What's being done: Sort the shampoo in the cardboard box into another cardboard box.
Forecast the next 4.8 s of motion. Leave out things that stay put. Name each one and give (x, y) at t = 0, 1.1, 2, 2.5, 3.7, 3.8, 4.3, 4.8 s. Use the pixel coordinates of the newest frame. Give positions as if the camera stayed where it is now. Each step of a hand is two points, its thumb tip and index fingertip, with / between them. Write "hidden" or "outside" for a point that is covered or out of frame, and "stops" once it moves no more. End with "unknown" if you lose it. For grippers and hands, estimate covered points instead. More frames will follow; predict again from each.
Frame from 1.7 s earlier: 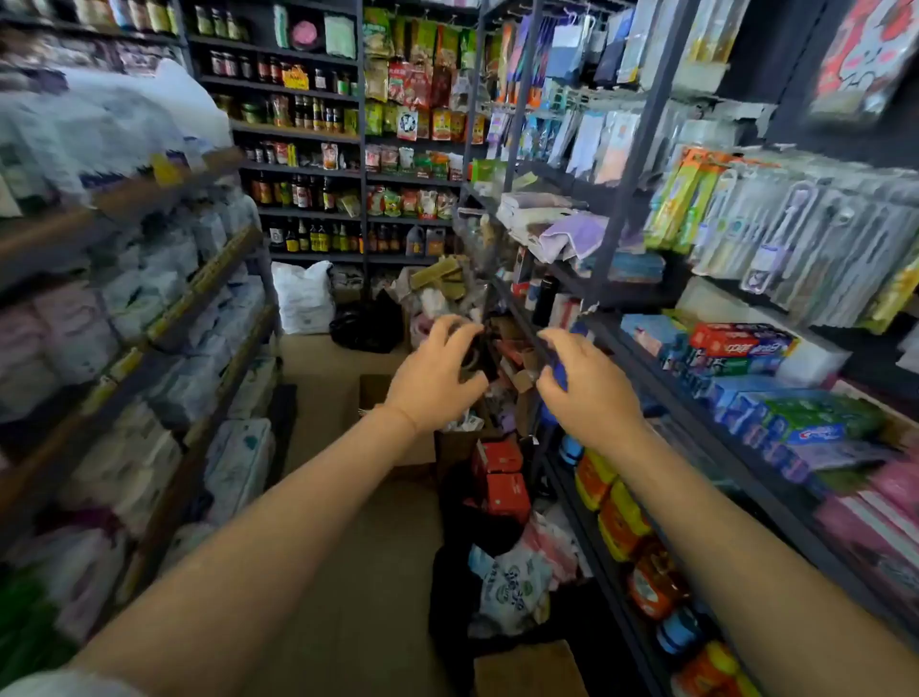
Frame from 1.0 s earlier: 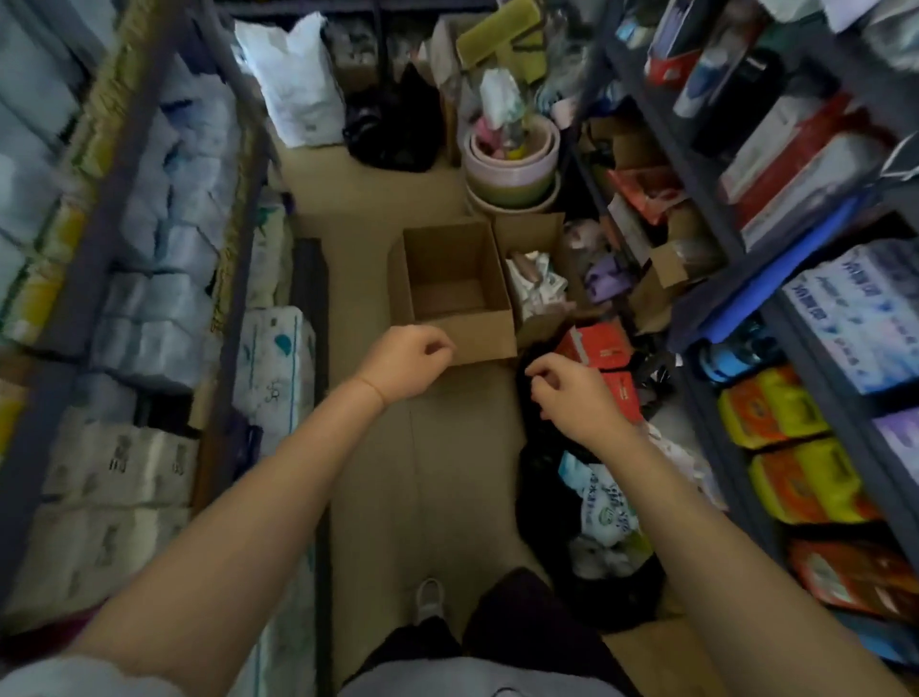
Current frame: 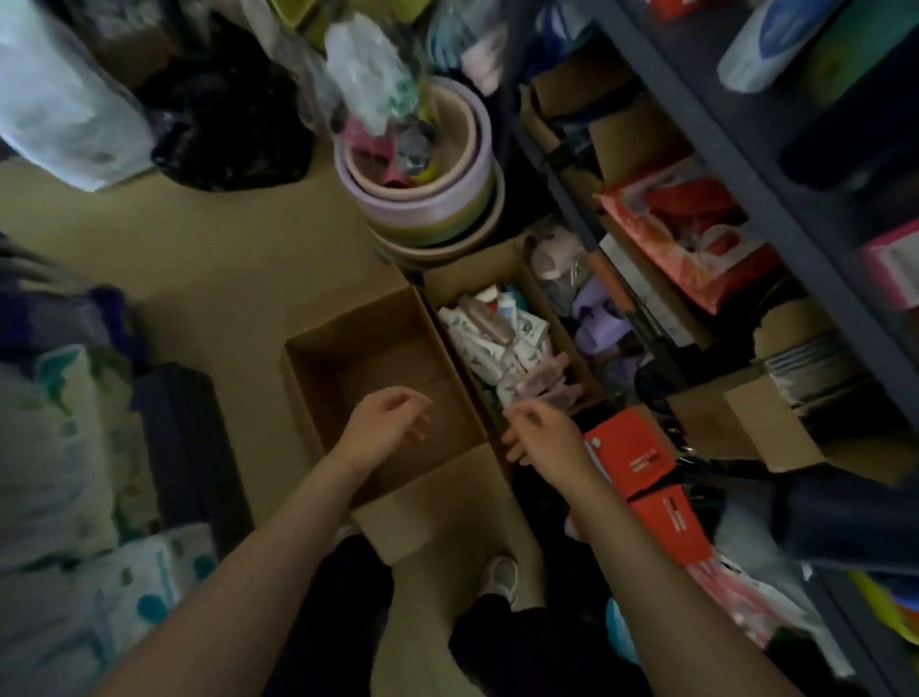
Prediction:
white Rejoice bottle with green leaf: hidden (455, 334) (378, 379) (405, 397) (396, 415) stops
off-white small shampoo bottle: hidden (473, 344) (411, 360) hidden (410, 383) stops
small pale pink bottle: (543, 377) (543, 377) (543, 377) (543, 377) (503, 336) (492, 349) (510, 364) (494, 366)
small pale pink bottle: (560, 397) (560, 397) (560, 397) (560, 397) (560, 397) (560, 397) (565, 391) (539, 393)
left hand: (421, 395)/(435, 403) (463, 358)/(450, 325) (379, 367)/(377, 364) (394, 382)/(390, 375) (518, 364)/(496, 332) (513, 363)/(493, 337) (525, 355)/(524, 350) (505, 355)/(506, 352)
right hand: (511, 415)/(503, 420) (460, 372)/(482, 353) (397, 377)/(401, 369) (414, 374)/(408, 371) (512, 345)/(498, 343) (508, 351)/(498, 348) (560, 380)/(573, 384) (534, 385)/(558, 380)

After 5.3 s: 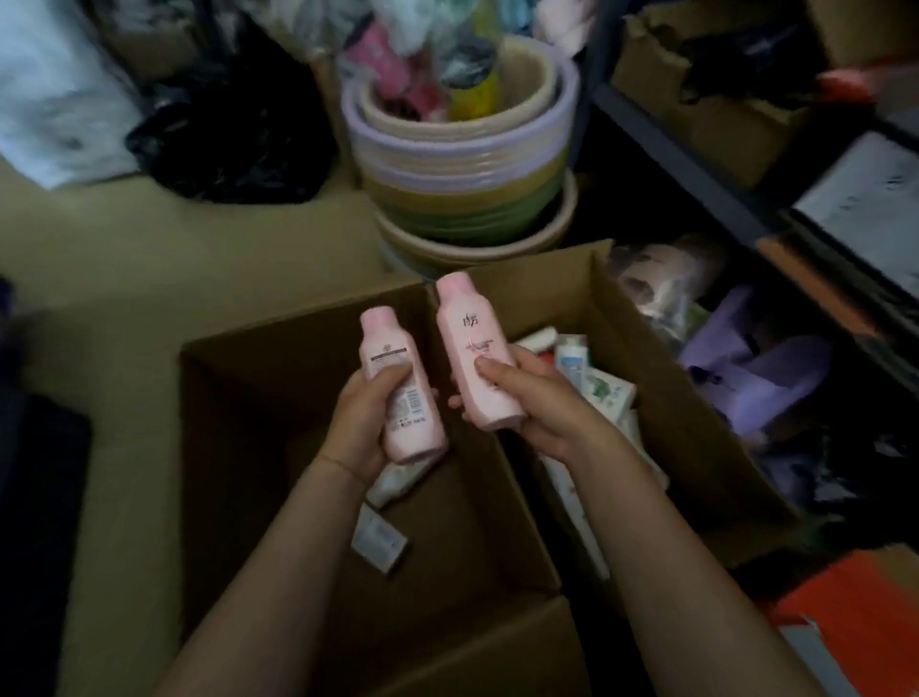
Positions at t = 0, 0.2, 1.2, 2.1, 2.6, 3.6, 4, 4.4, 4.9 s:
small pale pink bottle: (401, 385) (322, 453) (435, 501) stops
small pale pink bottle: (478, 352) (386, 420) (392, 438) stops
beige shampoo bottle: (531, 371) (531, 371) hidden (561, 320) (608, 375) (439, 374) (354, 453) (337, 463) (314, 477)
white Rejoice bottle with brown swirl: (621, 448) (621, 448) (621, 448) (611, 443) (605, 440) (512, 369) (396, 441) (471, 518) (471, 518)
left hand: (413, 370)/(409, 363) (340, 441)/(339, 438) (545, 374)/(532, 398) (583, 361)/(530, 324) (631, 409)/(608, 380) (463, 377)/(445, 366) (366, 459)/(362, 442) (425, 385)/(439, 381) (570, 415)/(556, 427)
right hand: (476, 363)/(470, 353) (383, 415)/(380, 420) (539, 394)/(543, 389) (578, 368)/(561, 362) (591, 459)/(620, 441) (493, 367)/(496, 366) (396, 454)/(406, 431) (468, 350)/(453, 352) (541, 488)/(587, 445)

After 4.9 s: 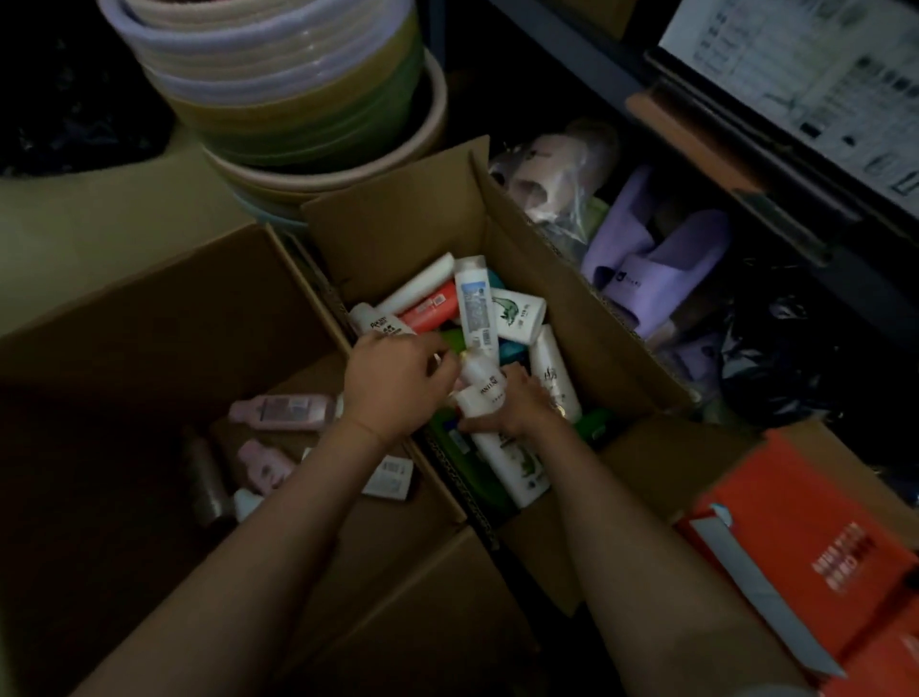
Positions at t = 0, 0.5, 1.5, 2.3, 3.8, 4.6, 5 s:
white Pantene bottle with gold cap: (482, 372) (478, 388) (357, 219) (245, 482) stops
white Rejoice bottle with green leaf: (505, 448) (474, 455) (394, 342) (361, 535) stops
green shampoo bottle: (468, 463) (468, 463) (468, 463) (468, 463) (281, 384) (408, 494) (408, 494)
red shampoo bottle: hidden hidden (493, 435) (493, 435) (327, 378) (326, 510) (325, 563)
large pale pink bottle: hidden hidden hidden (472, 415) (472, 415) (472, 415) (497, 431)
left hand: (451, 347)/(443, 363) (455, 344)/(450, 358) (408, 327)/(371, 269) (337, 322)/(299, 289) (246, 328)/(283, 324) (469, 350)/(459, 353) (458, 350)/(448, 362)
right hand: (454, 428)/(503, 372) (444, 435)/(462, 401) (341, 282)/(354, 255) (401, 249)/(380, 249) (236, 327)/(263, 324) (480, 369)/(502, 364) (478, 439)/(535, 393)

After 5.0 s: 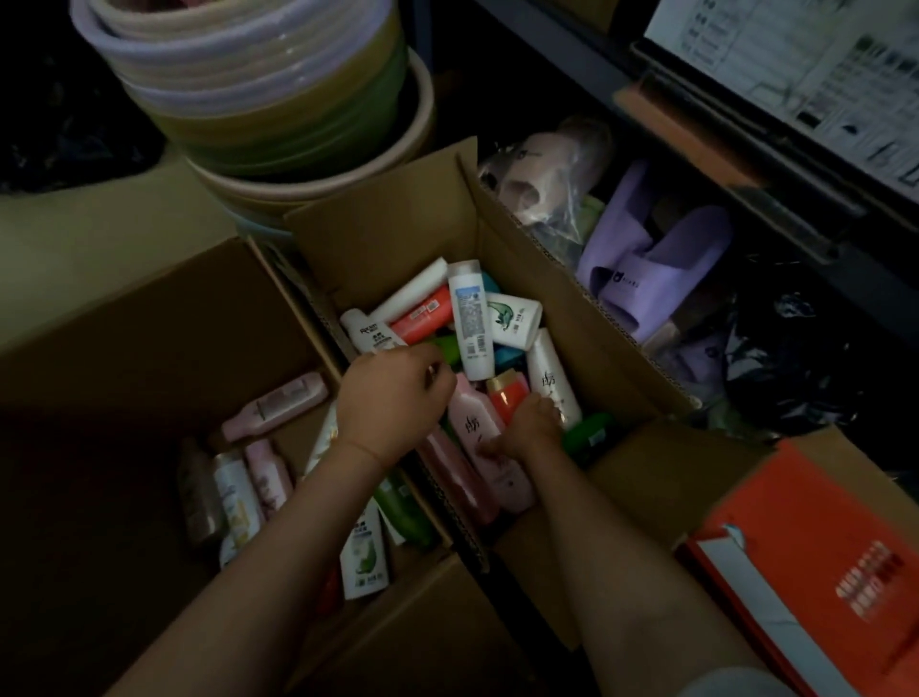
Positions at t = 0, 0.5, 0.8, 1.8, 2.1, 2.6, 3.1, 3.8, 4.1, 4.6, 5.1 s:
large pale pink bottle: (488, 444) (483, 456) (469, 441) (475, 467) (470, 473) (456, 468) (160, 349) (260, 483) stops
red bottle with gold cap: (510, 398) (486, 406) (484, 406) (500, 449) (493, 456) (487, 451) (224, 402) (326, 513) stops
white bottle with blue label: (471, 319) (471, 319) (471, 319) (471, 319) (471, 319) (471, 319) (471, 319) (471, 319) (473, 387) (465, 399) (461, 473)
tall dusky pink bottle: (458, 474) (458, 474) (458, 474) (458, 474) (458, 474) (458, 474) (458, 474) (458, 474) (458, 474) (458, 474) (426, 423)
left hand: (445, 361)/(437, 372) (447, 357)/(438, 367) (442, 371)/(432, 388) (442, 361)/(435, 372) (442, 360)/(440, 366) (447, 355)/(442, 320) (216, 341)/(192, 325) (345, 341)/(337, 304) (404, 371)/(405, 381) (404, 364)/(416, 379) (407, 359)/(418, 374)
right hand: (474, 448)/(533, 399) (463, 441)/(489, 409) (454, 442)/(495, 407) (469, 395)/(459, 431) (443, 407)/(449, 432) (433, 387)/(433, 402) (184, 298)/(197, 339) (377, 244)/(355, 251) (470, 371)/(495, 366) (445, 423)/(453, 399) (407, 421)/(414, 454)

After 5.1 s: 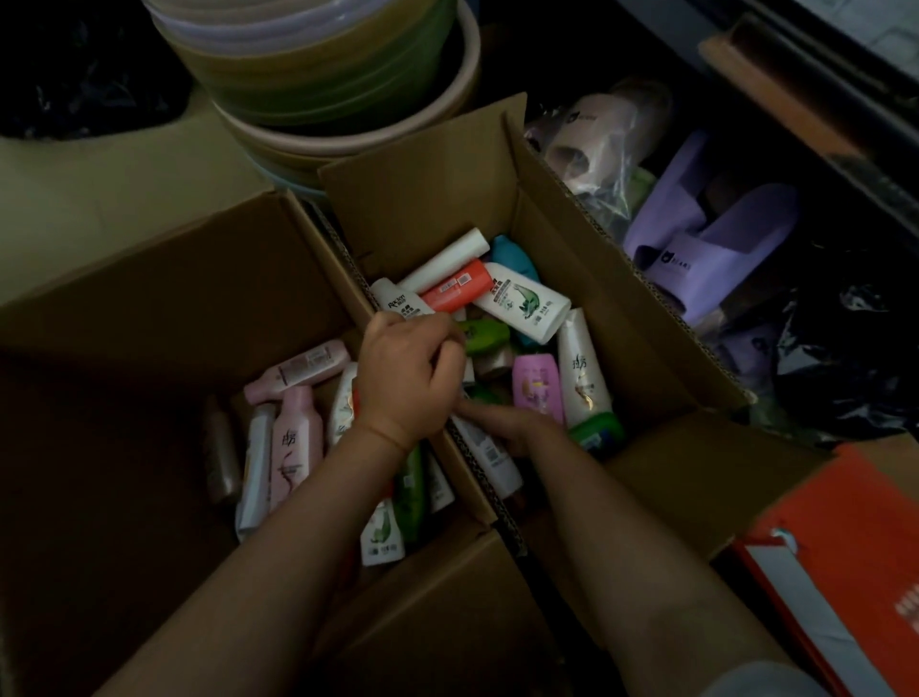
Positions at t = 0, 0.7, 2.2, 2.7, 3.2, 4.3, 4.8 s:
white bottle with blue label: (488, 453) (447, 272) (337, 423) stops
tall dusky pink bottle: (453, 392) (406, 276) (347, 549) stops
bright magenta bottle: (537, 389) (537, 389) hidden (538, 402) (530, 399) (541, 362) (502, 337)
tall cream tapered bottle: (582, 369) (582, 369) (582, 369) (582, 369) (582, 369) (569, 358) (541, 370)
left hand: (448, 332)/(456, 349) (388, 260)/(357, 235) (549, 357)/(528, 344) (496, 359)/(470, 392) (486, 369)/(462, 397) (541, 337)/(523, 318) (514, 315)/(493, 292)
right hand: (435, 396)/(440, 430) (420, 222)/(398, 245) (506, 379)/(488, 400) (519, 388)/(547, 382) (497, 418)/(536, 410) (562, 387)/(590, 383) (522, 391)/(545, 374)

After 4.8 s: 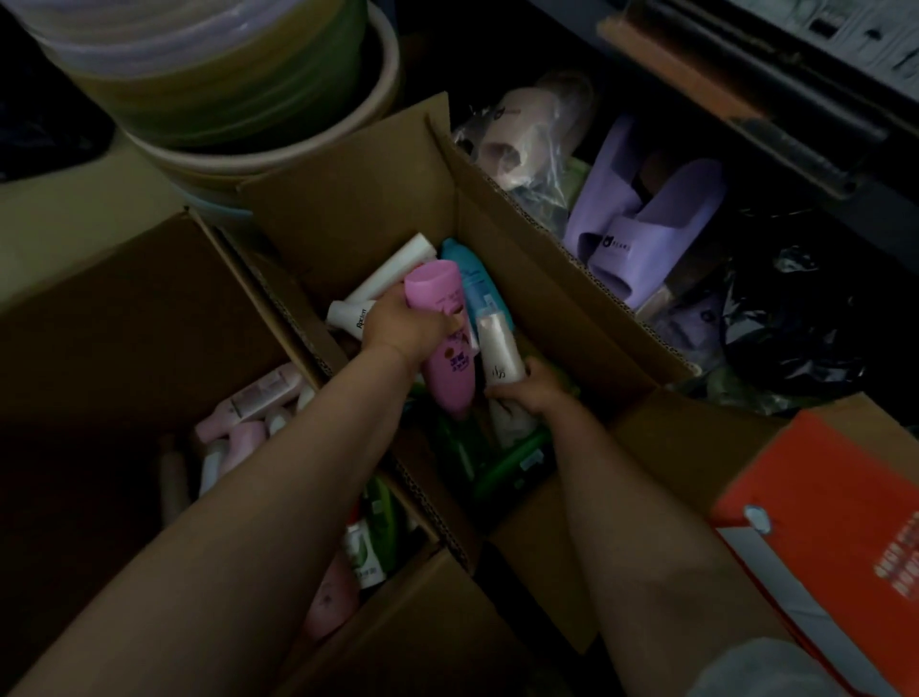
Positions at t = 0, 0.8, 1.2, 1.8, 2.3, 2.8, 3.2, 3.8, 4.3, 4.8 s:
bright magenta bottle: (442, 336) (148, 420) (218, 499) (136, 507) stops
tall cream tapered bottle: (501, 368) (249, 346) (235, 388) (235, 388) (235, 388) (235, 388) (235, 388) (235, 388) (235, 388) hidden
green shampoo bottle: (448, 358) (448, 358) (448, 358) (448, 358) (396, 379) (317, 254) (336, 269) (331, 267) (233, 447) (226, 427)
white Rejoice bottle with reddish swirl: (350, 316) (350, 316) (350, 316) (350, 316) (350, 316) (350, 316) (391, 391) (392, 375) (223, 404) (213, 372)
left hand: (460, 315)/(438, 294) (142, 340)/(159, 339) (172, 443)/(154, 426) (359, 327)/(343, 381) (351, 322)/(359, 366) (360, 240)/(299, 221) (376, 254)/(320, 255) (369, 252)/(322, 255) (212, 395)/(227, 396) (352, 316)/(313, 259)
right hand: (484, 391)/(507, 371) (232, 312)/(245, 300) (177, 359)/(163, 361) (461, 341)/(451, 346) (370, 383)/(383, 372) (384, 249)/(349, 262) (394, 377)/(404, 379) (389, 350)/(379, 341) (259, 297)/(251, 316) (429, 363)/(428, 352)

